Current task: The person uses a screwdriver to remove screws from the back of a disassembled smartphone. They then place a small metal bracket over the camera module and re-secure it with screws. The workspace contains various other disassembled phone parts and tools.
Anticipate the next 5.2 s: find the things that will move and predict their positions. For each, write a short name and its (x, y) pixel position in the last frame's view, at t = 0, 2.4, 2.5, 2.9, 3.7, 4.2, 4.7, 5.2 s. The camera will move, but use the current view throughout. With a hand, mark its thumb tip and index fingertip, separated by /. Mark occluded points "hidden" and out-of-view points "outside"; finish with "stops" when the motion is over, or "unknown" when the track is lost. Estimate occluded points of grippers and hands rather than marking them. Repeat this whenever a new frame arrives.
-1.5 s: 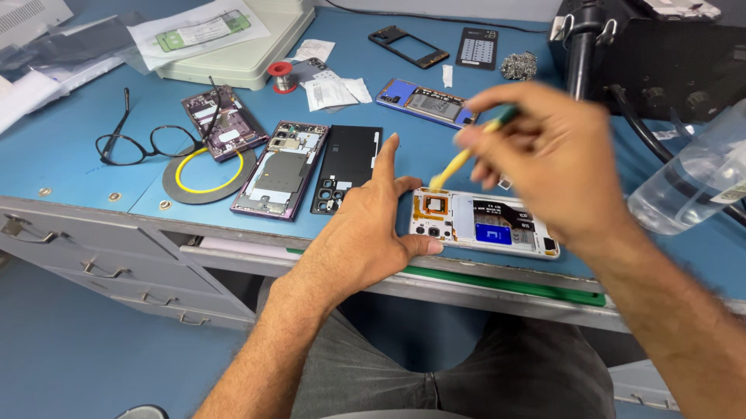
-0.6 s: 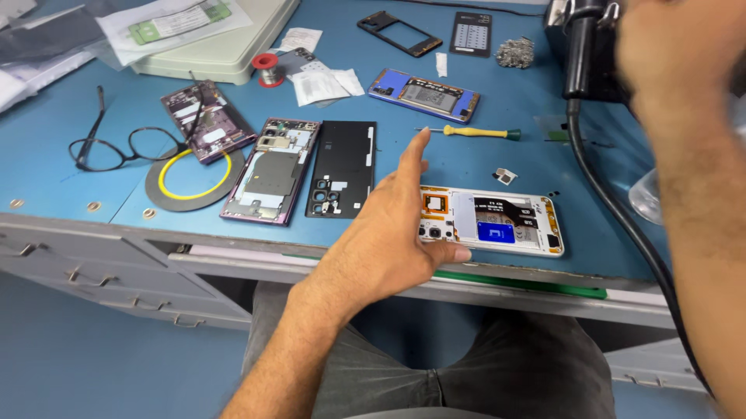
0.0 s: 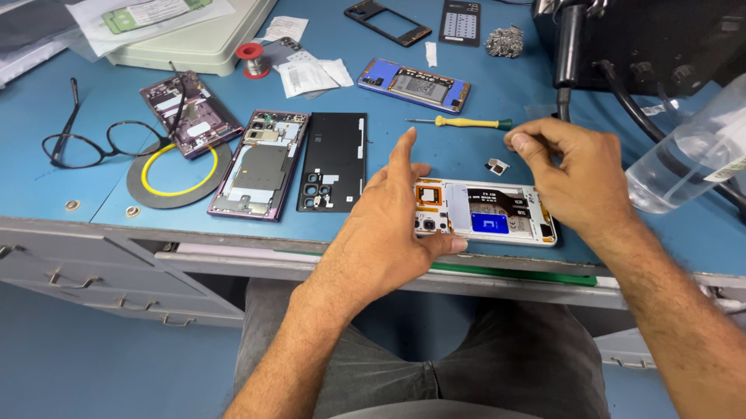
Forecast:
gray translucent phone back cover: (283, 52) (455, 11) (468, 36) (484, 62) outside (494, 20) (478, 56) outside
black triple camera lens bracket: hidden hidden hidden hidden hidden (501, 6) (511, 3) (518, 25)
left hand: (463, 249)/(403, 132) outside outside outside/(458, 7) outside outside (472, 8)/outside (432, 8)/outside

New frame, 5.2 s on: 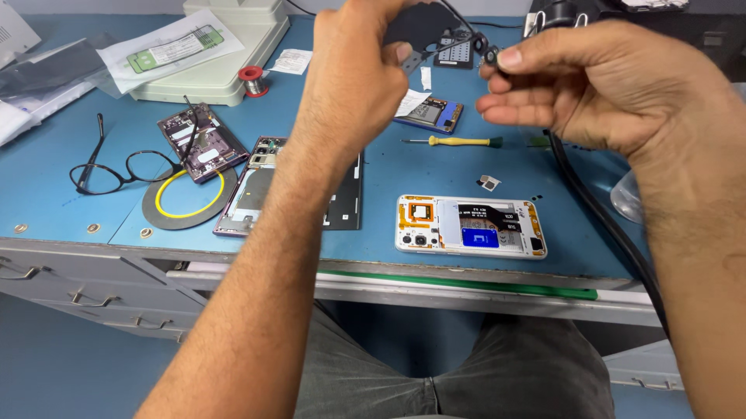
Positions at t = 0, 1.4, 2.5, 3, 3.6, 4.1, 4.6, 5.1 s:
gray translucent phone back cover: (417, 30) (302, 94) stops
black triple camera lens bracket: (488, 52) (417, 230) (412, 235) (411, 237) (412, 238) stops
left hand: (404, 41)/outside (401, 233)/(406, 207) (397, 234)/(404, 221) (406, 253)/(404, 232) (401, 247)/(404, 239) (405, 236)/(399, 184) (397, 245)/(410, 180) (411, 227)/(414, 174)
right hand: (514, 53)/(510, 61) (437, 211)/(431, 217) (426, 235)/(427, 226) (428, 249)/(426, 236) (436, 253)/(426, 238) (435, 284)/(430, 243) (446, 264)/(468, 187) (440, 258)/(463, 184)

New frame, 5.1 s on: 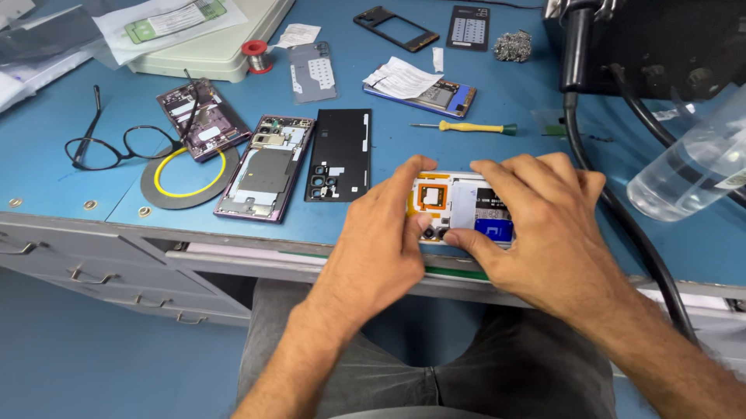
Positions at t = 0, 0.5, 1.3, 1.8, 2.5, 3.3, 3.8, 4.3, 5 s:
white smartphone with exposed back: (480, 209) (481, 209) (450, 215) (453, 221) (469, 233) (483, 229) (486, 233) (486, 244) (483, 257)
black triple camera lens bracket: (431, 233) (438, 231) (379, 181) (403, 166) (401, 174) (419, 170) (425, 173) (440, 178) (448, 188)
tiny black phone part: (497, 171) (497, 171) (497, 171) (497, 171) (493, 160) (488, 144) (460, 167) (459, 192) (465, 206)
left hand: (428, 216)/(433, 161) (427, 218)/(440, 163) (401, 179)/(407, 161) (418, 178)/(414, 159) (416, 181)/(430, 144) (443, 193)/(416, 118) (449, 197)/(432, 135) (468, 209)/(454, 133) (480, 218)/(466, 147)
right hand: (455, 248)/(482, 173) (460, 244)/(481, 170) (517, 176)/(520, 154) (507, 177)/(503, 164) (491, 168)/(503, 170) (510, 151)/(490, 130) (473, 174)/(468, 161) (478, 190)/(474, 181) (485, 207)/(484, 200)

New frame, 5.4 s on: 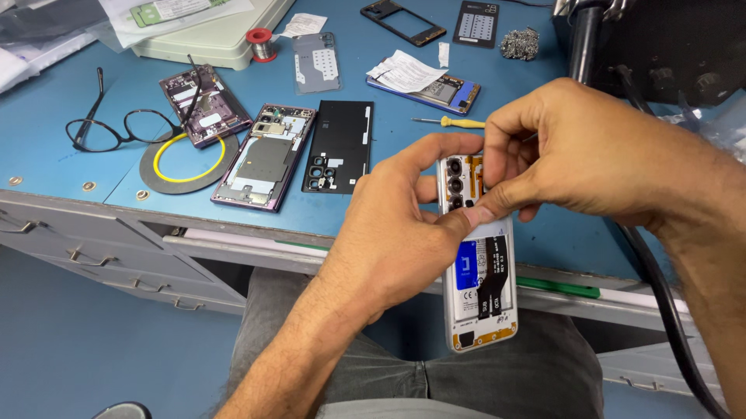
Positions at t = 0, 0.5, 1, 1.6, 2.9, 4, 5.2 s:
white smartphone with exposed back: (479, 251) (479, 251) (480, 250) (491, 248) (489, 259) (498, 242) (511, 254)
black triple camera lens bracket: (455, 184) (462, 186) (454, 181) (455, 175) (446, 184) (438, 162) (451, 147)
tiny black phone part: (469, 204) (469, 202) (469, 199) (472, 193) hidden hidden (474, 181)
left hand: (479, 213)/(482, 143) (465, 220)/(484, 141) (479, 212)/(474, 132) (489, 206)/(474, 125) (465, 206)/(480, 141) (463, 180)/(468, 118) (466, 157)/(467, 122)
right hand: (469, 216)/(501, 194) (490, 207)/(504, 186) (481, 211)/(508, 190) (478, 208)/(484, 187) (487, 208)/(504, 159) (520, 165)/(516, 134) (486, 199)/(491, 161)

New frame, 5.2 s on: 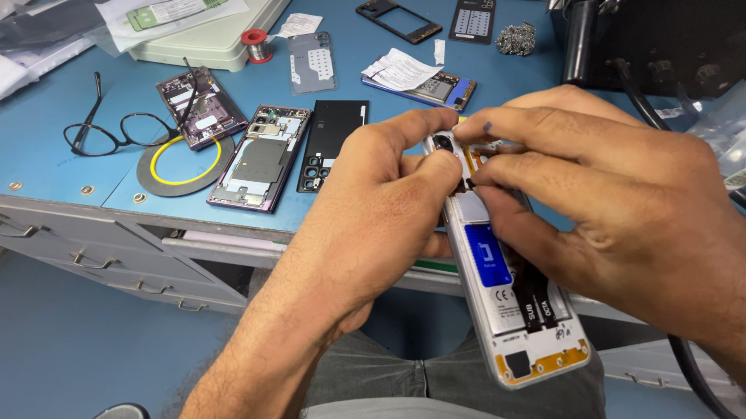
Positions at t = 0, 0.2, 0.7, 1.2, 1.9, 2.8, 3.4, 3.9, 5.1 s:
white smartphone with exposed back: (507, 256) (512, 254) (516, 255) (521, 251) (524, 251) (525, 251) (503, 235) (499, 221) (465, 194)
black triple camera lens bracket: (445, 148) (448, 147) (453, 149) (457, 147) (465, 146) (468, 141) (446, 151) (434, 153) (417, 150)
tiny black phone part: (469, 183) (472, 181) (478, 181) (483, 177) (490, 176) (494, 177) hidden hidden hidden
left hand: (460, 158)/(462, 122) (456, 156)/(464, 123) (457, 158)/(465, 120) (456, 160)/(469, 116) (470, 162)/(481, 111) (475, 161)/(483, 103) (478, 172)/(468, 116) (462, 172)/(453, 112) (441, 152)/(406, 125)
right hand: (481, 200)/(485, 162) (482, 192)/(484, 156) (487, 180)/(492, 158) (498, 172)/(496, 155) (502, 178)/(502, 151) (509, 199)/(490, 153) (522, 215)/(486, 171) (572, 179)/(532, 126) (521, 152)/(522, 142)

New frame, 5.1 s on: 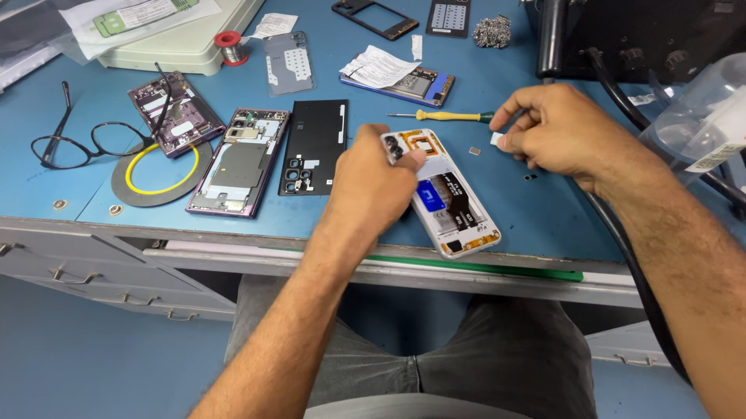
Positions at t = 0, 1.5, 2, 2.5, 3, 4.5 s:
white SIM tray: (499, 141) (442, 132) (459, 126) (461, 133) (475, 132) (486, 147)
small SIM card: (474, 150) (477, 115) (470, 132) (464, 139) (478, 131) hidden
left hand: (418, 151)/(383, 125) (424, 131)/(436, 123) (445, 122)/(458, 112) (450, 129)/(463, 121) (461, 131)/(469, 123) (471, 140)/(481, 134)
right hand: (498, 146)/(498, 137) (487, 113)/(477, 108) (485, 127)/(480, 119) (483, 132)/(471, 126) (495, 125)/(486, 117) (495, 141)/(491, 132)

